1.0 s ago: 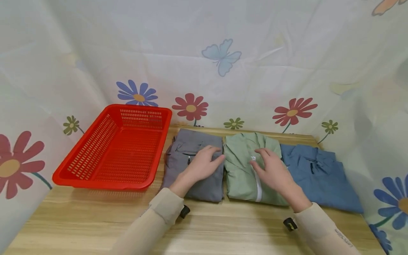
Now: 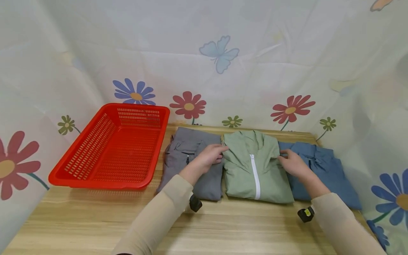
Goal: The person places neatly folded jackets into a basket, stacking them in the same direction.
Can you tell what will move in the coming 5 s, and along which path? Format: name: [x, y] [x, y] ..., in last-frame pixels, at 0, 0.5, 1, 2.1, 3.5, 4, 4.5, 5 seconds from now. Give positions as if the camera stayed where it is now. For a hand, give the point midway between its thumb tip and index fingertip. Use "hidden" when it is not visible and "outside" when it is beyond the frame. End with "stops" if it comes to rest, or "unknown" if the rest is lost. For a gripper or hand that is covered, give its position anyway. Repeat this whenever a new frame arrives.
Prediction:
folded light green jacket with white zipper: [256, 166] [256, 167] [256, 166] [257, 168] [231, 157] [213, 153] [198, 144] [181, 144]
left hand: [222, 146] [222, 148] [225, 149] [224, 149] [200, 136] [184, 132] [169, 124] [157, 122]
right hand: [274, 153] [274, 158] [273, 155] [272, 156] [248, 139] [233, 135] [220, 128] [204, 129]

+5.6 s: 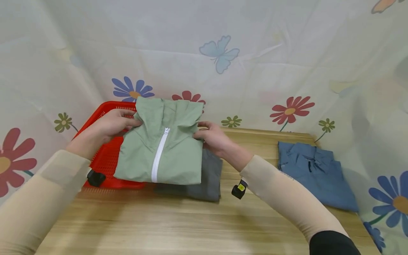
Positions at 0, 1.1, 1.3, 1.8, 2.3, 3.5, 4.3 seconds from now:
folded light green jacket with white zipper: [163, 142] [133, 134] [127, 133] [118, 129] [119, 136] [124, 149] [124, 149]
folded gray jacket: [208, 176] [208, 176] [208, 176] [208, 176] [208, 176] [208, 176] [199, 163]
left hand: [141, 119] [113, 112] [105, 108] [95, 102] [98, 112] [117, 118] [147, 119]
right hand: [190, 129] [160, 123] [155, 124] [147, 127] [147, 133] [153, 128] [179, 151]

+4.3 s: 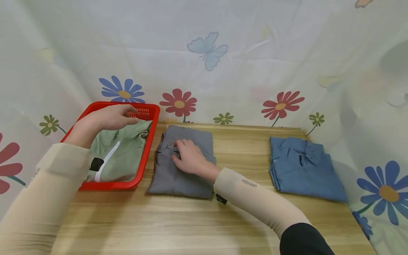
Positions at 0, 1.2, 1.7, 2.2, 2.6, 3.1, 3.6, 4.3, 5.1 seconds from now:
folded gray jacket: [184, 162] [201, 165] [207, 168] stops
left hand: [136, 119] [158, 127] [176, 140] [183, 147] [182, 149] [178, 153] [181, 153] [180, 153] [184, 153]
right hand: [171, 150] [195, 160] [201, 161] [214, 153] [232, 155] [232, 160] [228, 157] stops

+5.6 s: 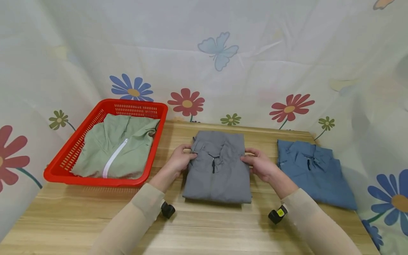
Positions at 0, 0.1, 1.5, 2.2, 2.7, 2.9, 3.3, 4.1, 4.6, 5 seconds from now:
folded gray jacket: [217, 166] [217, 165] [202, 151] [180, 145] [161, 141] [157, 140] [144, 143] [121, 141] [116, 145] [116, 145]
left hand: [192, 150] [192, 148] [176, 129] [155, 123] [137, 120] [133, 120] [120, 124] [99, 122] unknown
right hand: [235, 153] [236, 151] [225, 134] [206, 128] [189, 125] [185, 125] [170, 126] [150, 127] [152, 129] [161, 130]

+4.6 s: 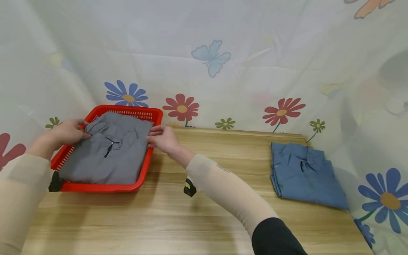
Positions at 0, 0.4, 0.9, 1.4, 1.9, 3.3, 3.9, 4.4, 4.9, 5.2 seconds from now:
folded blue jacket: [306, 174] [306, 174] [306, 174] [306, 174] [306, 174] [306, 174] [303, 173] [295, 173] [280, 172] [271, 172]
right hand: [147, 133] [156, 134] [164, 147] [175, 157] [197, 161] [298, 153] [302, 167] [295, 166] [282, 165] [271, 164]

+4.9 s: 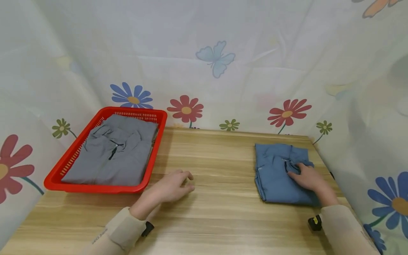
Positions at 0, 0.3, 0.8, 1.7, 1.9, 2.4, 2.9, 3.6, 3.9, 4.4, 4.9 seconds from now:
folded blue jacket: [287, 174] [277, 174] [261, 175] [237, 176] [231, 175] [220, 175] stops
left hand: [190, 182] [192, 183] [193, 182] [195, 177] [195, 174] [191, 168] [188, 164] [189, 160] stops
right hand: [288, 167] [277, 166] [262, 167] [240, 168] [234, 168] [225, 169] [232, 165] [239, 169] stops

